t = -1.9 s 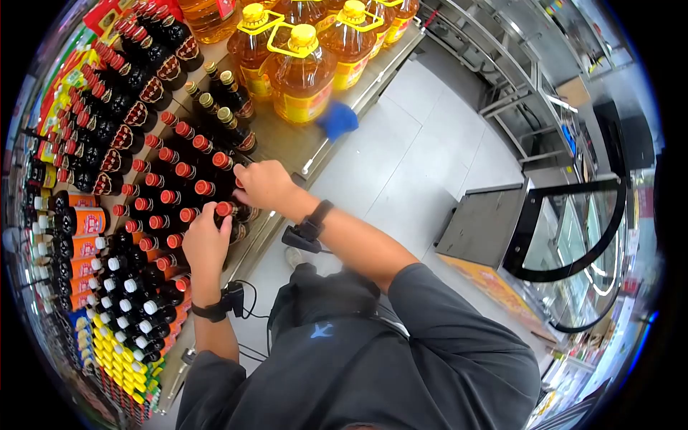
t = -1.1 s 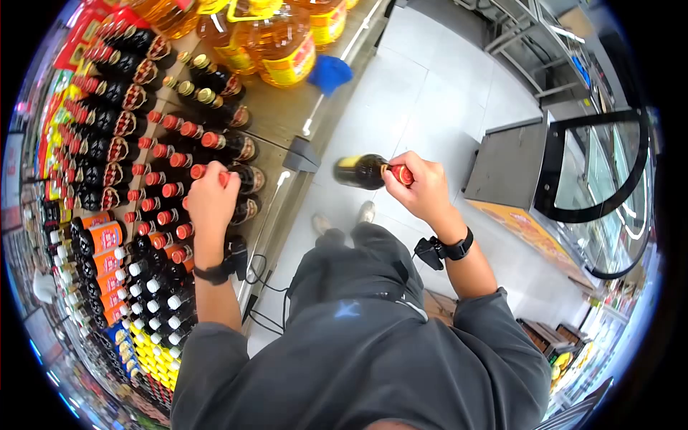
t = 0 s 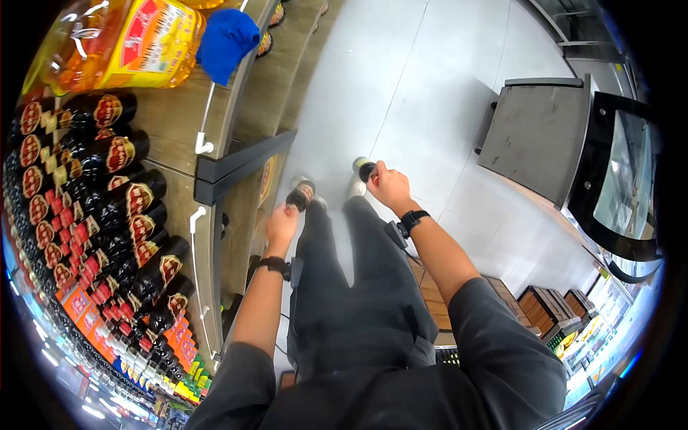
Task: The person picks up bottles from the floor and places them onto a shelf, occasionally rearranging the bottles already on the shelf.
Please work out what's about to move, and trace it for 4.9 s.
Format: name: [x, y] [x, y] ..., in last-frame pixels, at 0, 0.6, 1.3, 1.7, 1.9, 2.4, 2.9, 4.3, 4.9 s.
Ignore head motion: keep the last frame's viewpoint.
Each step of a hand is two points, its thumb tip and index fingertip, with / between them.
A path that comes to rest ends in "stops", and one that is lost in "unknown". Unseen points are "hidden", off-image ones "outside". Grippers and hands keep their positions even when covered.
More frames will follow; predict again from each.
dark sauce bottle with red cap: [367, 171] [333, 154] [308, 153] [298, 155] [293, 156] [293, 158] stops
dark sauce bottle with red cap: [300, 197] [295, 167] [294, 166] [287, 170] stops
left hand: [295, 207]/[287, 208] [290, 176]/[291, 181] [290, 172]/[290, 177] [283, 173]/[284, 176] [282, 173]/[283, 176] [283, 172]/[287, 173] [272, 179]/[282, 189] [176, 308]/[175, 294] [115, 300]/[111, 287]
right hand: [374, 178]/[379, 172] [334, 160]/[339, 156] [305, 160]/[306, 156] [295, 163]/[295, 158] [291, 164]/[290, 159] [288, 172]/[286, 164] [302, 175]/[301, 169] [215, 212]/[208, 204] [21, 178]/[23, 175]

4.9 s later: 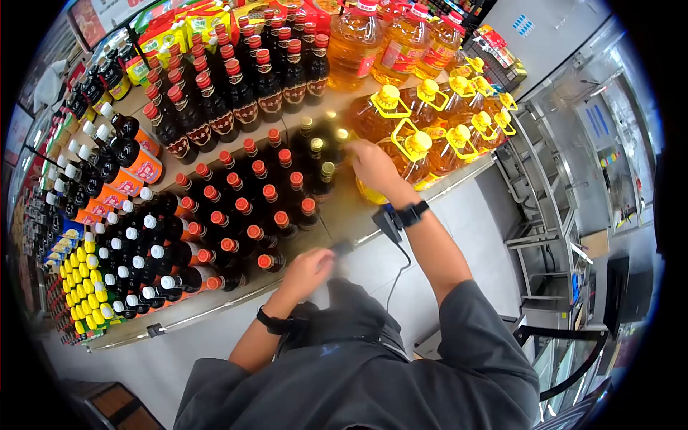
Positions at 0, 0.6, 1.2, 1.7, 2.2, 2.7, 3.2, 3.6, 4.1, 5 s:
dark sauce bottle with gold cap: [337, 148] [331, 143] [331, 152] [369, 194] [413, 281] [432, 286] [405, 284] [371, 283] [345, 274] [342, 270]
dark sauce bottle with gold cap: [325, 183] [325, 183] [325, 183] [317, 176] [324, 188] [370, 248] [372, 286] [331, 283] [322, 270] [321, 262]
left hand: [329, 262]/[330, 255] [350, 231]/[348, 225] [349, 215]/[347, 209] [335, 179]/[330, 164] [332, 176]/[328, 172] [393, 247]/[378, 241] [378, 290]/[370, 287] [331, 283]/[329, 292] [318, 271]/[319, 275] [313, 260]/[318, 262]
right hand: [357, 155]/[348, 147] [340, 141]/[338, 135] [340, 151]/[340, 144] [385, 194]/[385, 187] [439, 288]/[442, 279] [453, 294]/[453, 288] [418, 291]/[418, 287] [378, 289]/[378, 286] [350, 282]/[350, 279] [346, 276]/[346, 272]

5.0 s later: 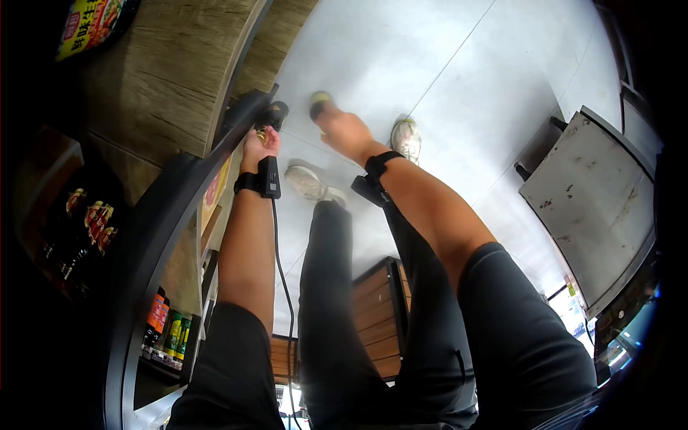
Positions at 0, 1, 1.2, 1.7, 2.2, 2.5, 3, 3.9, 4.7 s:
dark sauce bottle with gold cap: [320, 107] [279, 100] [275, 107] stops
dark sauce bottle with gold cap: [273, 116] [262, 134] stops
left hand: [252, 128]/[263, 126] [256, 158]/[272, 157] [258, 165]/[269, 162] [273, 288]/[280, 278] [283, 385]/[278, 374] outside [258, 406]/[263, 388] [236, 421]/[241, 405] [229, 401]/[241, 393]
right hand: [326, 135]/[321, 125] [274, 121]/[268, 113] [293, 123]/[284, 107] [491, 249]/[481, 237] unknown

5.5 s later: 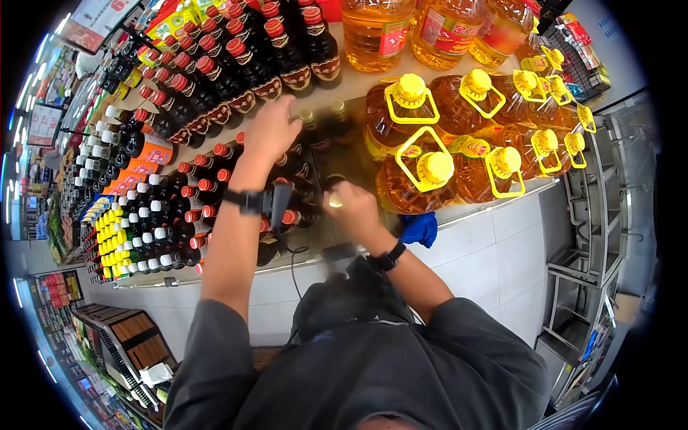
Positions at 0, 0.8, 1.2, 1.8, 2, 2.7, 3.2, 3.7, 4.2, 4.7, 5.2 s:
dark sauce bottle with gold cap: [334, 190] [377, 260] [382, 298] [394, 321] [408, 314] [411, 286] [397, 264] [389, 248] [382, 234] stops
dark sauce bottle with gold cap: [312, 129] [302, 161] [253, 319] [332, 322] [358, 305] [381, 270] [376, 237] [374, 235] [374, 234] [373, 233] [368, 236]
left hand: [297, 117]/[290, 101] [287, 146]/[273, 144] [226, 315]/[220, 313] [332, 328]/[323, 324] [354, 308]/[350, 301] [382, 272]/[374, 273] [376, 243]/[372, 238] [373, 239]/[370, 235] [372, 238]/[369, 235] stops
right hand: [326, 196]/[336, 190] [375, 278]/[386, 274] [383, 319]/[392, 319] [398, 334]/[405, 334] [411, 327]/[417, 326] [412, 295]/[415, 291] [400, 269]/[401, 267] [390, 254]/[392, 251] [381, 241]/[382, 237] [379, 234]/[380, 231] [390, 250]/[390, 246]

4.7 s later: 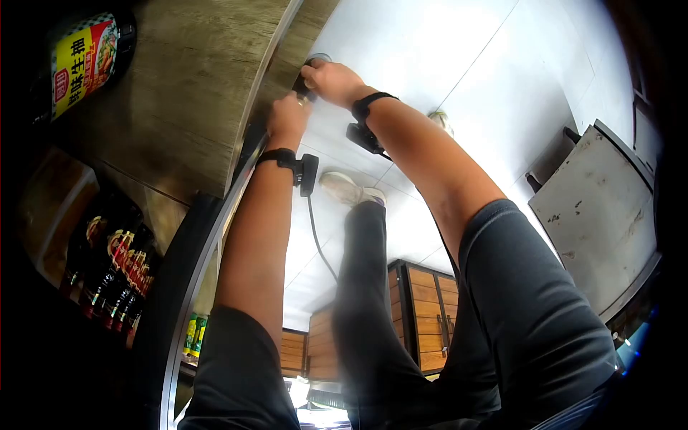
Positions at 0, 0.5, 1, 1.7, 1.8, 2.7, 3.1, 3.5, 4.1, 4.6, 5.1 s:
dark sauce bottle with gold cap: [302, 89] [299, 103] stops
dark sauce bottle with gold cap: hidden hidden hidden hidden hidden hidden hidden hidden hidden [479, 156] [364, 47]
left hand: [309, 106]/[294, 95] [303, 124]/[280, 106] [335, 306]/[343, 290] unknown
right hand: [309, 85]/[306, 76] [365, 98]/[360, 86] [565, 256]/[557, 244] unknown

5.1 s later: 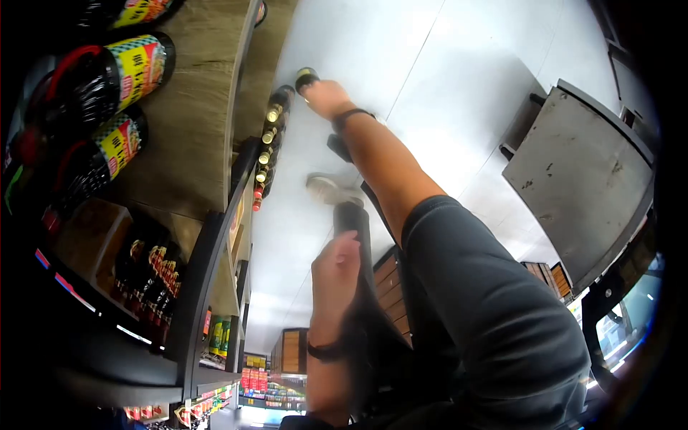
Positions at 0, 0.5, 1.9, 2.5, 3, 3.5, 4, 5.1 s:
dark sauce bottle with gold cap: [306, 82] [289, 77] [281, 90] [281, 90] [281, 90] hidden hidden hidden
dark sauce bottle with red cap: [177, 419] [177, 419] [177, 419] [177, 419] [177, 419] [181, 421] [184, 412] outside
left hand: [354, 246]/[353, 234] [339, 240]/[339, 230] [363, 393]/[358, 377] outside outside outside outside outside
right hand: [311, 94]/[310, 96] [293, 91]/[291, 94] [460, 205]/[464, 202] outside outside outside outside outside

